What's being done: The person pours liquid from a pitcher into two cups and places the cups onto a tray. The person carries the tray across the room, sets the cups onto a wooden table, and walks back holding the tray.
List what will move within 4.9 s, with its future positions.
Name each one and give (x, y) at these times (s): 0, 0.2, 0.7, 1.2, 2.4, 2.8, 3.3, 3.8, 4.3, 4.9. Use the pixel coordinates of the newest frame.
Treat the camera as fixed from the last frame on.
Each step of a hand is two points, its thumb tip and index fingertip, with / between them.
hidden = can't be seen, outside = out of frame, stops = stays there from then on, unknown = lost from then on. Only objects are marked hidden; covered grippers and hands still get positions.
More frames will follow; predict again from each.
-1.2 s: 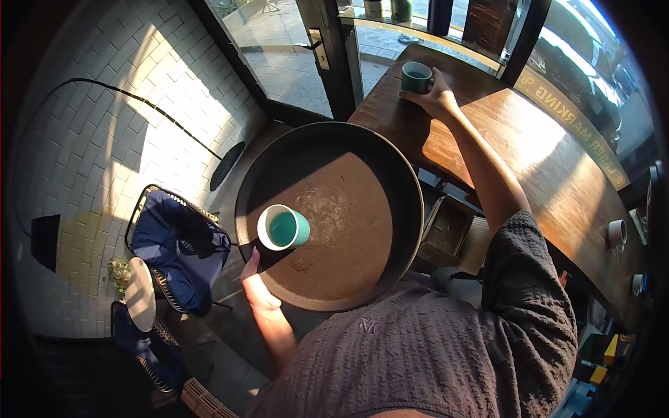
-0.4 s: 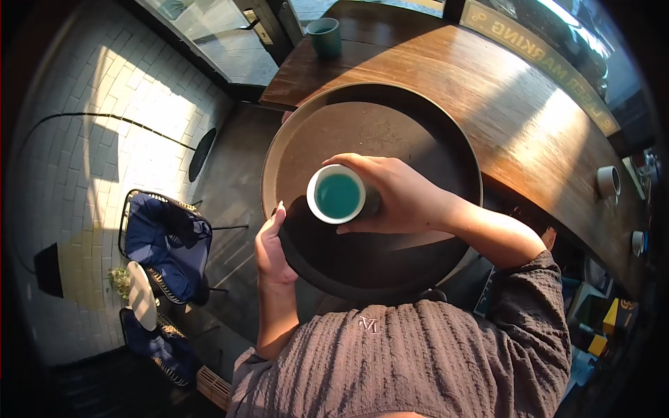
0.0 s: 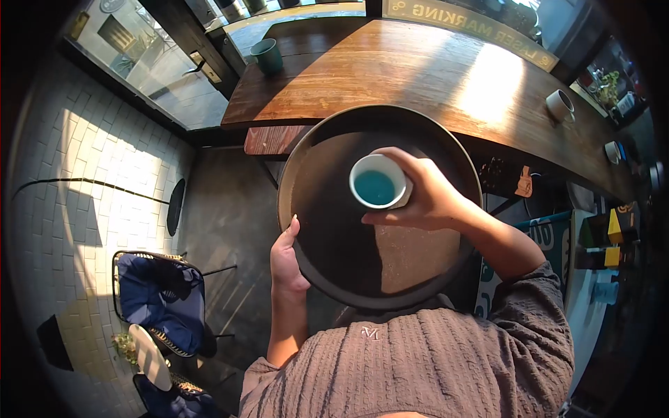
round dark serving tray: (379, 207) (365, 232) (334, 236) (343, 237) (336, 344) outside outside outside outside outside
green cup with white interior: (379, 183) (442, 150) (481, 73) (469, 58) (464, 117) hidden hidden hidden hidden hidden
left hand: (294, 219)/(314, 207) (288, 246)/(305, 235) (276, 266)/(288, 253) (292, 282)/(301, 267) (330, 406)/(329, 399) outside outside outside outside unknown
right hand: (373, 220)/(372, 159) (428, 173)/(439, 125) (465, 78)/(482, 63) (452, 63)/(463, 52) (373, 268)/(369, 264) outside outside outside outside outside

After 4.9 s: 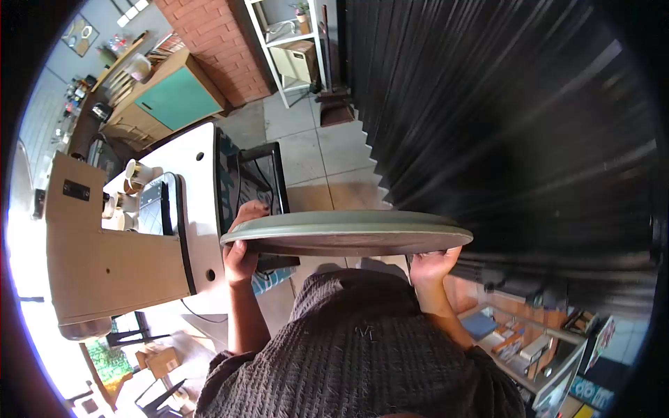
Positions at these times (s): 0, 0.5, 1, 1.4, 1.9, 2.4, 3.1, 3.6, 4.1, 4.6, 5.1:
round dark serving tray: (346, 233) (346, 149) (299, 72) (286, 48) (252, 34) (170, 65) (159, 71) (166, 72) (170, 68) stops
left hand: (241, 244)/(267, 221) (260, 136)/(271, 133) (230, 69)/(235, 68) (232, 48)/(232, 49) (212, 32)/(212, 35) (142, 79)/(145, 82) (136, 76)/(137, 83) (142, 78)/(145, 84) (147, 76)/(151, 78) (145, 74)/(150, 76) (133, 89)/(134, 90)
right hand: (453, 234)/(440, 224) (436, 147)/(419, 139) (375, 60)/(361, 59) (349, 28)/(336, 29) (301, 9)/(292, 14) (195, 31)/(196, 36) (170, 51)/(177, 52) (173, 56)/(187, 54) (176, 54)/(186, 53) (176, 53)/(186, 51) (163, 60)/(164, 62)

